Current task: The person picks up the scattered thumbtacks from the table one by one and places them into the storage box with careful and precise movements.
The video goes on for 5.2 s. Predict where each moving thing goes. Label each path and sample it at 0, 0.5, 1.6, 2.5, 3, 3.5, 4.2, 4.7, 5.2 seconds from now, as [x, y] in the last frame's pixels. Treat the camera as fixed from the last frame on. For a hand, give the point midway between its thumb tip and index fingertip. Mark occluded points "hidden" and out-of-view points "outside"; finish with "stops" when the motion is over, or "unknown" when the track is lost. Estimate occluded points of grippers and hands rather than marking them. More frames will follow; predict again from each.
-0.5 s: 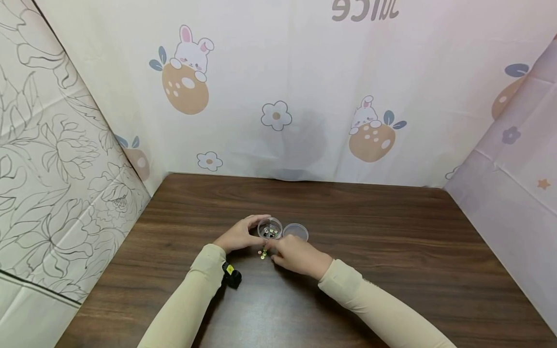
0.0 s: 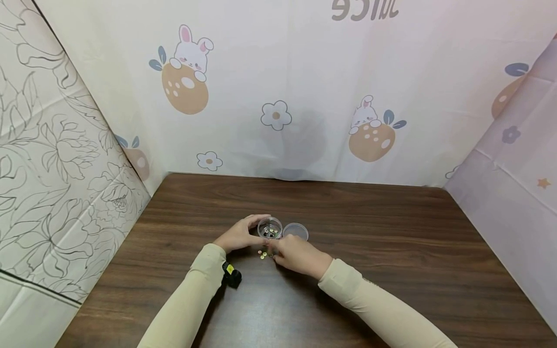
right hand: [280, 255] [284, 258] [284, 253] [285, 232] [282, 231] [280, 227] [280, 243] [275, 258] [274, 258]

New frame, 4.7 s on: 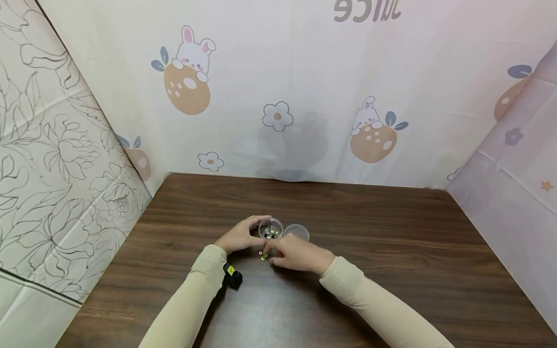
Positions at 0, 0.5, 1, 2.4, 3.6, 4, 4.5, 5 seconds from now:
right hand: [276, 259] [275, 259] [276, 261] [284, 261] [287, 234] stops

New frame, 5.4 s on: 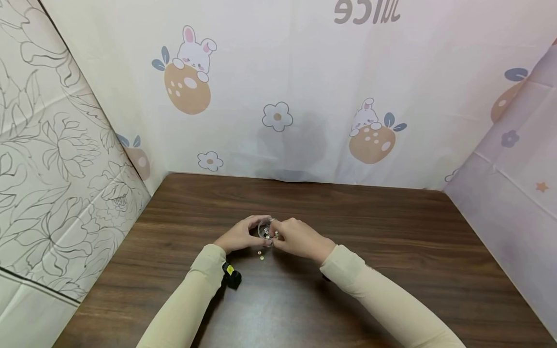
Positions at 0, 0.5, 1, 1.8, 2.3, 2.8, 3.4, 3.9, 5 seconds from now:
right hand: [280, 241] [273, 257] [272, 264] [277, 262] [276, 260] [276, 257] [280, 246] [285, 231] [281, 236]

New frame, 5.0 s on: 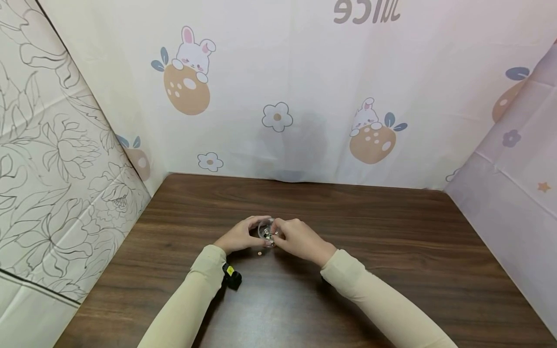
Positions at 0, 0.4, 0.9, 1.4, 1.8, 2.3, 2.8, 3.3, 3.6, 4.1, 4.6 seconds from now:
right hand: [281, 237] [279, 244] [275, 261] [273, 261] [275, 262] [278, 263] [279, 262] [280, 260] [281, 249] [284, 235] [282, 232]

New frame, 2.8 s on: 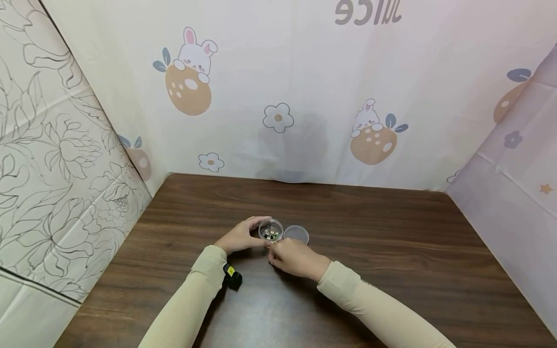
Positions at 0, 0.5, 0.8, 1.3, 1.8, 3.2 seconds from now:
right hand: [280, 262] [280, 261] [281, 250] [285, 236] [283, 232] unknown

